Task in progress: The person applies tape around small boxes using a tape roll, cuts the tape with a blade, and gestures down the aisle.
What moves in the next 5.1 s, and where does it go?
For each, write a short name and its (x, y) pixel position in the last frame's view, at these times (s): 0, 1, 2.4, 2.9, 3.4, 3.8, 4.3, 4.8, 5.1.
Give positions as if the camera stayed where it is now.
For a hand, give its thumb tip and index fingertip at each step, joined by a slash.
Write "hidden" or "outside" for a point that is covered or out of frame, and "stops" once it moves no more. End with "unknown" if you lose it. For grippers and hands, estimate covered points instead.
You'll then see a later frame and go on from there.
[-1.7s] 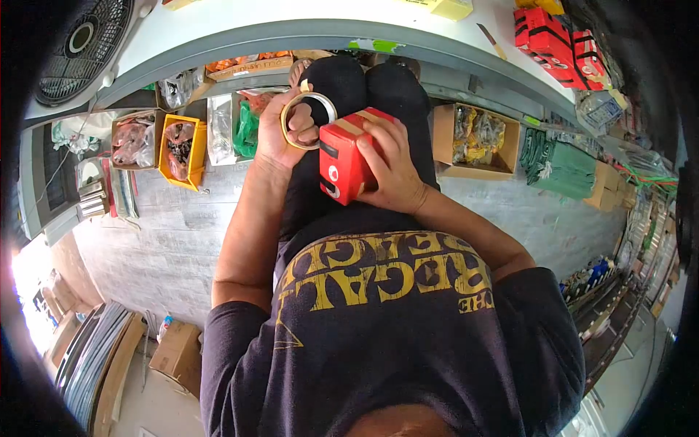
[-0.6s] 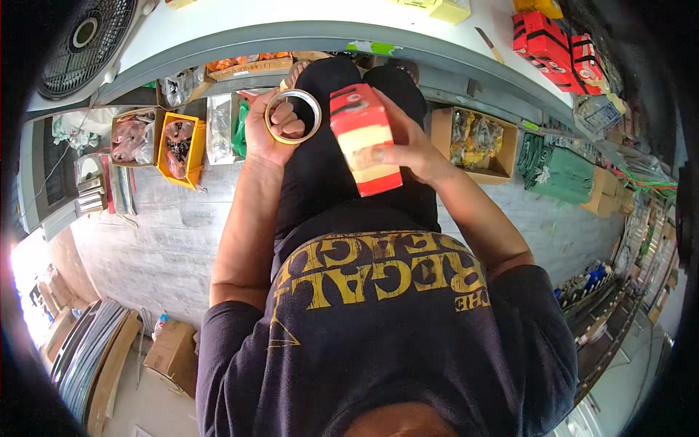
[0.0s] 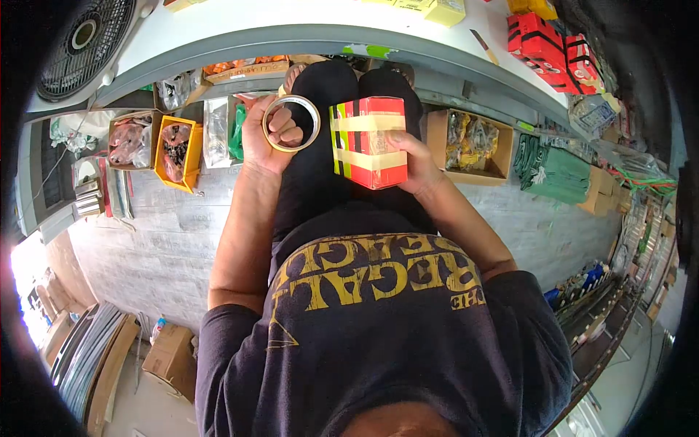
masking tape roll: (292, 123) (286, 135) (315, 111) (316, 115) (281, 117) (290, 114) (326, 105) (353, 105) (348, 107)
red box with black stripes: (369, 142) (366, 135) (552, 43) stops
yellow and orange box: (444, 11) (444, 11) (444, 11) (444, 11) (444, 11) (444, 8) outside (445, 13) (437, 38)
left hand: (269, 97)/(279, 99) (262, 106)/(269, 105) (297, 78)/(318, 76) (299, 81)/(321, 79) (264, 86)/(281, 82) (275, 82)/(293, 80) (310, 72)/(331, 70) (340, 73)/(360, 75) (336, 74)/(357, 78)
right hand: (393, 130)/(362, 123) (379, 135)/(354, 122) (534, 30)/(542, 11) (535, 39)/(536, 27) (525, 36)/(527, 24) (435, 19)/outside (453, 10)/outside (461, 13)/outside (468, 39)/(474, 20)

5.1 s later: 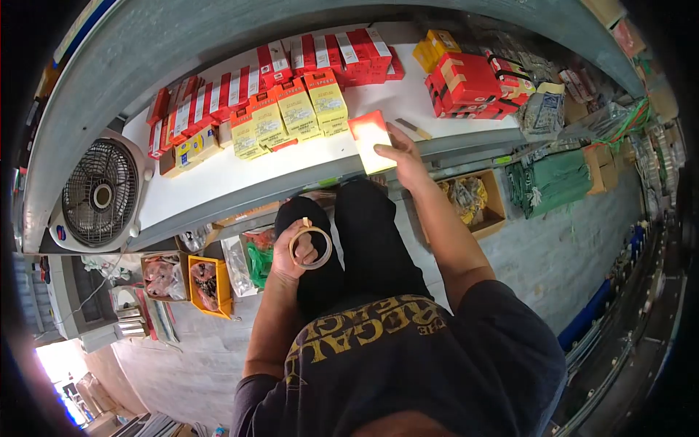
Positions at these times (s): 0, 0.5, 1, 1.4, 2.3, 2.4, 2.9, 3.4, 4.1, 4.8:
masking tape roll: (310, 247) (312, 248) (296, 252) (283, 281) (296, 284) (299, 281) (299, 285) (303, 290) (357, 272) (362, 259)
yellow and orange box: (374, 142) (374, 145) (354, 198) (340, 262) (334, 279) (340, 277) (351, 274) (344, 269) (387, 271) (387, 271)
left hand: (295, 225)/(308, 224) (298, 226)/(312, 225) (279, 230)/(292, 225) (269, 263)/(279, 258) (288, 267)/(298, 262) (292, 265)/(301, 261) (288, 267)/(298, 263) (298, 278)/(305, 268) (368, 277)/(365, 262) (370, 280)/(378, 256)
right hand: (378, 148)/(380, 123) (387, 142)/(370, 134) (364, 203)/(351, 182) (359, 276)/(343, 232) (363, 279)/(341, 241) (371, 278)/(353, 242) (357, 292)/(339, 262) (361, 287)/(345, 247) (365, 267)/(360, 261) (379, 249)/(380, 254)

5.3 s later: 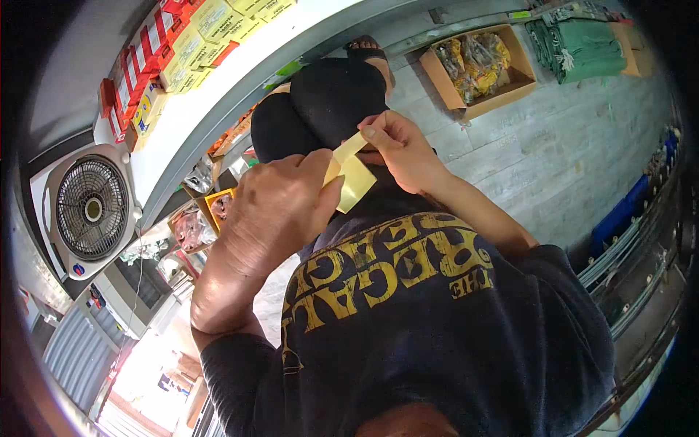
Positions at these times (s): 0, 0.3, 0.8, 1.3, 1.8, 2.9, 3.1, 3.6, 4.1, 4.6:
masking tape roll: (330, 170) (344, 182) (351, 178) (334, 184) (328, 174) (293, 208) (283, 197) (295, 202) (300, 201) (302, 198)
yellow and orange box: (354, 182) (354, 182) (358, 170) (353, 176) (344, 182) (328, 175) (325, 172) (328, 170) (335, 163) (343, 162)
small knife with tan handle: outside outside outside outside outside outside outside outside outside (306, 127)
left hand: (330, 180)/(322, 169) (351, 187)/(342, 171) (360, 186)/(359, 169) (350, 186)/(346, 167) (339, 175)/(337, 160) (306, 187)/(309, 175) (296, 182)/(300, 172) (304, 173)/(311, 179) (304, 168)/(312, 173) (311, 170)/(315, 172)
right hand: (364, 126)/(371, 136) (376, 130)/(381, 140) (363, 148)/(371, 150) (360, 152)/(365, 143) (347, 187)/(341, 149) (334, 182)/(340, 128) (328, 176)/(335, 125) (360, 82)/(359, 64) outside (323, 136)/(328, 132)

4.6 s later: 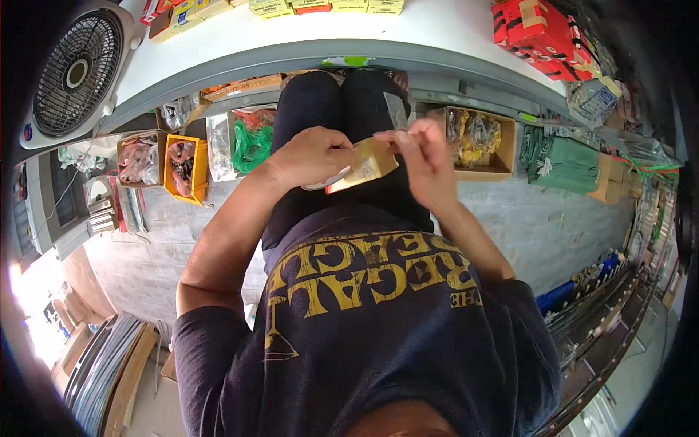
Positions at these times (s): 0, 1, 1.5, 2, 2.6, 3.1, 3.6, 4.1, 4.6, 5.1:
masking tape roll: (325, 177) (318, 182) (327, 182) (315, 166) (324, 170) (334, 152) (391, 143) (385, 168) (374, 167) (366, 162)
small knife with tan handle: (401, 120) (379, 155) (362, 164) (390, 154) (468, 76) (464, 47) stops
left hand: (354, 156)/(347, 160) (344, 157)/(340, 157) (341, 158)/(339, 157) (328, 144)/(331, 147) (334, 154)/(332, 151) (350, 153)/(347, 143) (399, 151)/(401, 125) (398, 174)/(401, 149) (401, 176)/(400, 159) (397, 172)/(394, 154)
right hand: (398, 135)/(401, 135) (383, 167)/(388, 155) (368, 175)/(367, 161) (392, 175)/(396, 163) (469, 83)/(471, 75) (426, 70)/(427, 64) (409, 119)/(407, 121) (448, 126)/(440, 136) (417, 146)/(410, 154) (407, 151)/(398, 158)

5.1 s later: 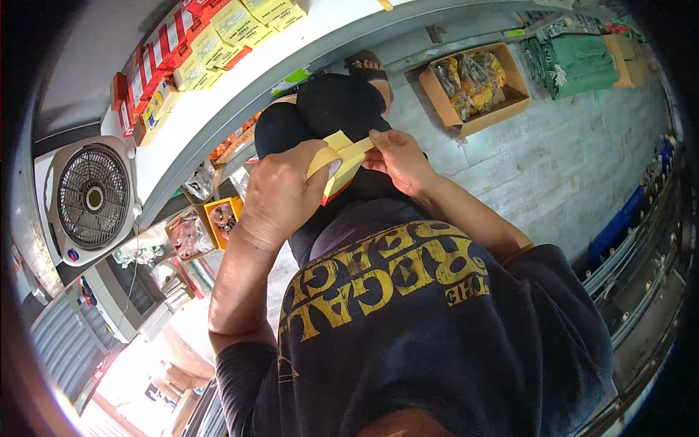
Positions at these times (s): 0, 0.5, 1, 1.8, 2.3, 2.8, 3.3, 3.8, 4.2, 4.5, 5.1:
masking tape roll: (323, 165) (325, 176) (330, 172) (329, 174) (302, 197) (301, 184) (310, 203) (312, 210) (318, 209) stops
left hand: (332, 165)/(324, 149) (333, 177)/(328, 165) (332, 175)/(325, 163) (329, 175)/(327, 161) (302, 196)/(302, 183) (309, 185)/(306, 177) (315, 185)/(311, 179) (328, 189)/(333, 192) (328, 180)/(334, 184) (326, 180)/(329, 184) (326, 188)/(324, 200)
right hand: (372, 131)/(370, 142) (358, 150)/(362, 160) (365, 137)/(365, 147) (364, 143)/(364, 154) (352, 159)/(352, 158) (339, 190)/(337, 147) (331, 178)/(342, 143) (337, 171)/(347, 143) (338, 167)/(346, 142) (339, 154)/(346, 136) outside

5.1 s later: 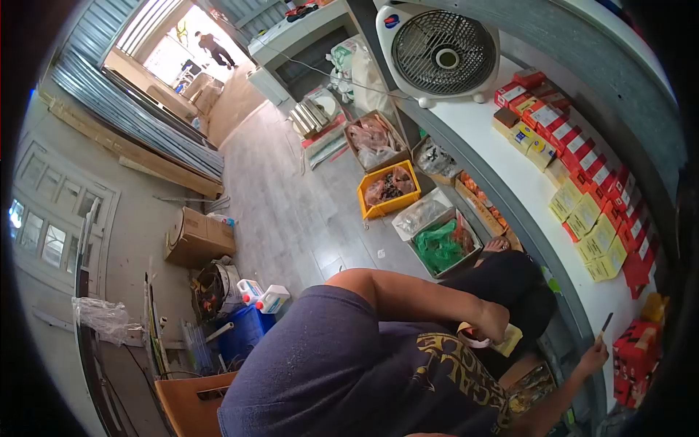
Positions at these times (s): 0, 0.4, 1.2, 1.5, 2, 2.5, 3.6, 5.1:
masking tape roll: (475, 334) (475, 334) (477, 334) (479, 337) (476, 337) (477, 338) (469, 314) (458, 294)
yellow and orange box: (507, 340) (508, 340) (502, 339) (502, 340) (502, 339) (502, 339) (492, 333) (492, 333)
small knife with tan handle: (604, 330) (604, 327) (579, 347) (531, 363) (513, 362) (513, 362) (610, 330) (603, 335)
left hand: (494, 341)/(482, 337) (495, 339)/(484, 337) (499, 341)/(491, 340) (499, 345)/(493, 343) (499, 341)/(492, 340) (501, 343)/(494, 340) (488, 303)/(483, 306) (487, 281)/(480, 287)
right hand: (599, 339)/(603, 342) (601, 335)/(603, 334) (570, 362)/(568, 357) (516, 373)/(512, 375) (497, 370)/(499, 372) (495, 369)/(497, 371) (598, 338)/(599, 337) (531, 378)/(541, 366)

